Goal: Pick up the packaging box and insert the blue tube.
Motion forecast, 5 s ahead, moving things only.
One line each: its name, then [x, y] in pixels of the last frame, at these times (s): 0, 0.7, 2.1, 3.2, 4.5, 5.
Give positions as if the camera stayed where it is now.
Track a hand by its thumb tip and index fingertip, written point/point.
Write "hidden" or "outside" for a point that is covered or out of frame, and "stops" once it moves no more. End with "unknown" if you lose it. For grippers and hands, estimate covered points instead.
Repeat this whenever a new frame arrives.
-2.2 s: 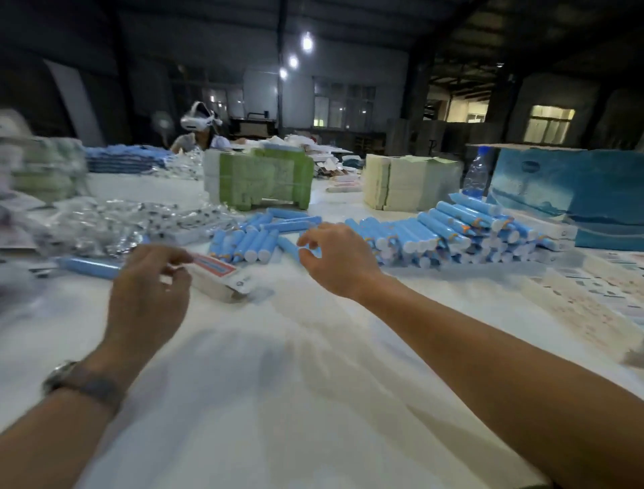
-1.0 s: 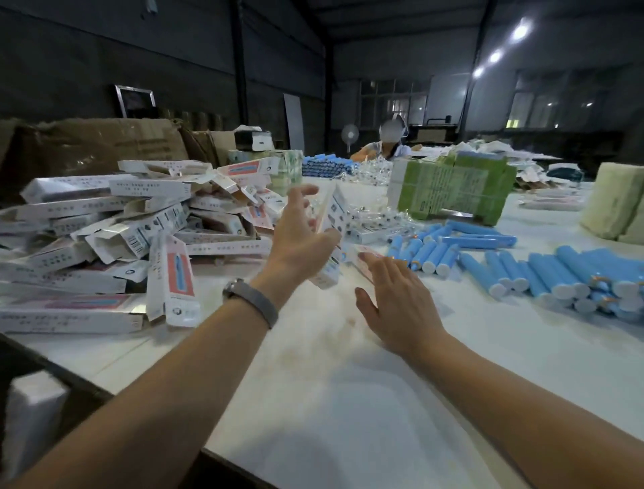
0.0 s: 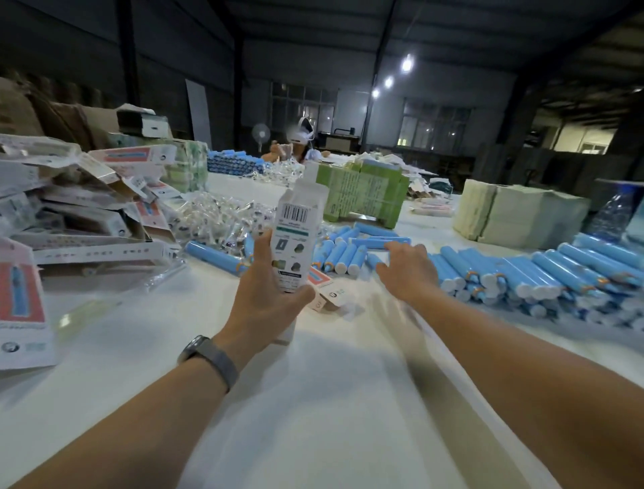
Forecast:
white and pink toothbrush box: [295, 257] [286, 225] [214, 217] [205, 215] [276, 233] [278, 231]
blue tube: [376, 263] [372, 250] hidden hidden hidden hidden
clear-wrapped brush head: hidden hidden hidden [242, 228] [306, 195] hidden
left hand: [309, 285]/[289, 237] [284, 257]/[269, 242] [217, 235]/[204, 233] [208, 234]/[197, 228] [275, 253]/[263, 237] [277, 249]/[269, 235]
right hand: [382, 262]/[386, 247] [372, 255]/[380, 255] [273, 207]/[268, 200] [256, 223]/[240, 218] [296, 200]/[304, 176] [298, 214]/[296, 192]

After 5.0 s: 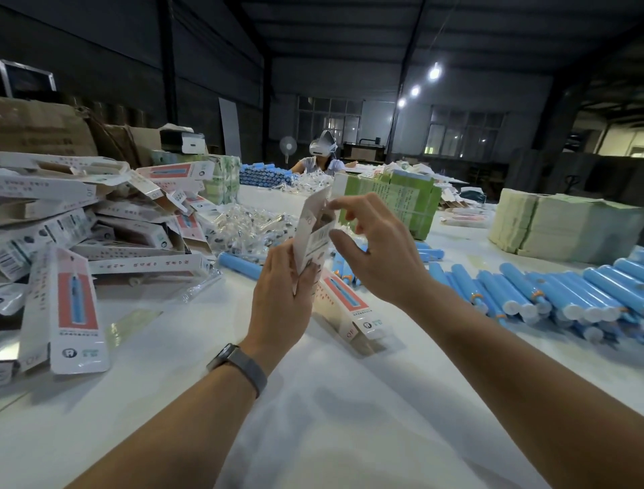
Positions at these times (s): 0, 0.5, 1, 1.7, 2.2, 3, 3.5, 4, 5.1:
white and pink toothbrush box: [312, 245] [321, 274] [315, 285] [317, 290] [320, 292] [319, 296] [319, 290] [319, 292] [314, 288]
left hand: [310, 263]/[302, 249] [319, 258]/[325, 243] [307, 244]/[314, 220] [316, 243]/[310, 217] [318, 249]/[317, 225] [311, 228]/[320, 231] [307, 234]/[309, 214] [311, 235]/[311, 213] [343, 275]/[313, 230]
right hand: [333, 228]/[331, 206] [326, 235]/[335, 202] [314, 249]/[334, 215] [314, 249]/[323, 206] [329, 228]/[330, 232] [321, 231]/[319, 233] [324, 220]/[320, 223] [320, 216]/[322, 228] [312, 226]/[315, 227]

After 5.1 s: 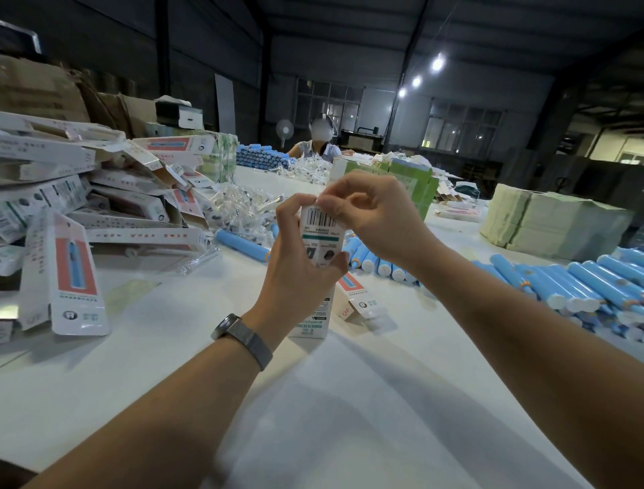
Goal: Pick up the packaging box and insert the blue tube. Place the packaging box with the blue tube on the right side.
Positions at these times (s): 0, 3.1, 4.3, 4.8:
white and pink toothbrush box: [145, 236] hidden [337, 207] [369, 243]

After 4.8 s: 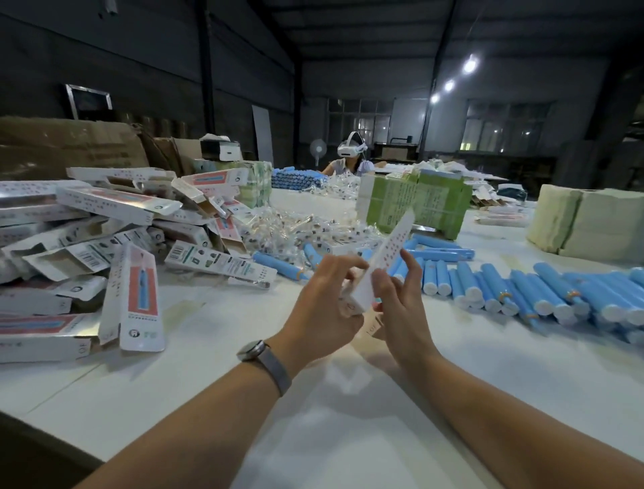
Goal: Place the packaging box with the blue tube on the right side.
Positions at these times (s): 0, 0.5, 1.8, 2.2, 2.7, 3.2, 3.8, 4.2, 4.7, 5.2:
white and pink toothbrush box: [380, 262] [347, 247] [345, 267] [349, 263] [346, 260] [337, 261] [255, 223] [234, 222] [282, 223] [316, 237]
blue tube: hidden hidden [436, 198] [388, 161] [364, 174] [346, 187] hidden hidden hidden hidden
clear-wrapped brush head: hidden hidden hidden hidden hidden hidden hidden hidden [374, 166] [347, 186]
left hand: [359, 310]/[365, 263] [360, 275]/[354, 253] [353, 264]/[339, 262] [351, 269]/[338, 267] [351, 267]/[335, 266] [343, 264]/[327, 261] [263, 237]/[245, 234] [244, 234]/[223, 228] [291, 238]/[274, 233] [320, 253]/[304, 251]
right hand: [376, 270]/[393, 244] [338, 303]/[362, 249] [414, 211]/[435, 193] [369, 171]/[375, 163] [346, 200]/[365, 165] [342, 175]/[351, 142] [320, 226]/[314, 216] [247, 283]/[250, 273] [359, 172]/[384, 145] [351, 177]/[368, 168]

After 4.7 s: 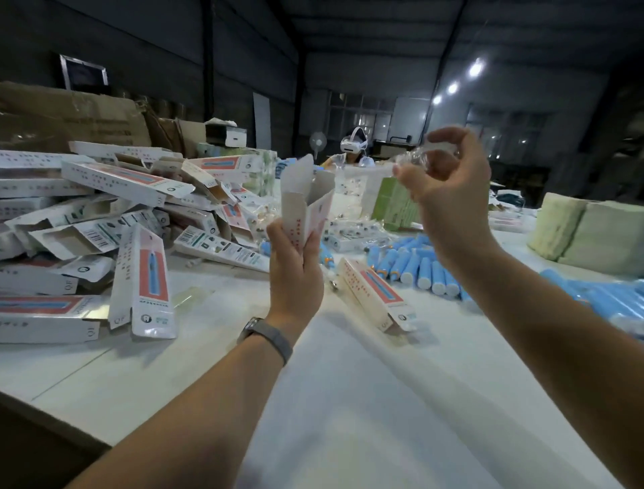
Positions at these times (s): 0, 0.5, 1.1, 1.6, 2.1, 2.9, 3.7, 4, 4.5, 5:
white and pink toothbrush box: [304, 214] [337, 230] [349, 243] [359, 260] [360, 271] [358, 276] [356, 280] stops
clear-wrapped brush head: [411, 160] [386, 179] hidden hidden hidden hidden hidden hidden hidden hidden
left hand: [311, 229]/[295, 223] [340, 247]/[324, 243] [350, 258]/[336, 251] [359, 248]/[357, 249] [348, 237]/[349, 204] [346, 240]/[357, 217] [343, 241]/[353, 218] [344, 241]/[356, 218] [343, 240]/[356, 218] [349, 238]/[357, 213]
right hand: [394, 165]/[424, 139] [389, 169]/[410, 161] [366, 219]/[367, 221] [363, 215]/[376, 194] [357, 232]/[386, 206] [357, 234]/[376, 211] [368, 220]/[373, 226] [367, 218]/[383, 191] [366, 218]/[371, 228] [367, 221]/[361, 218]

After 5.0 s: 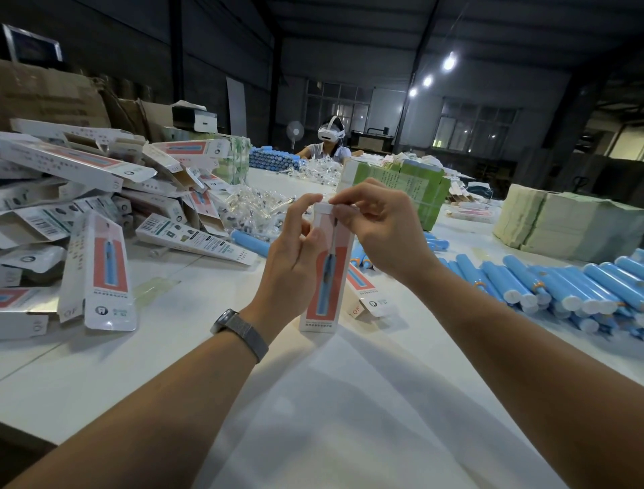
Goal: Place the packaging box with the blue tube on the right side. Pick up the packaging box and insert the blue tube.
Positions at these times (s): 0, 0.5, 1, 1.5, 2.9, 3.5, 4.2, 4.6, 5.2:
white and pink toothbrush box: [327, 268] [327, 268] [328, 267] [327, 267] [326, 269] [332, 270] hidden hidden outside
right hand: [337, 207]/[330, 204] [327, 199]/[321, 201] [325, 194]/[322, 197] [322, 191]/[324, 200] [338, 220]/[343, 208] [329, 220]/[342, 202] unknown

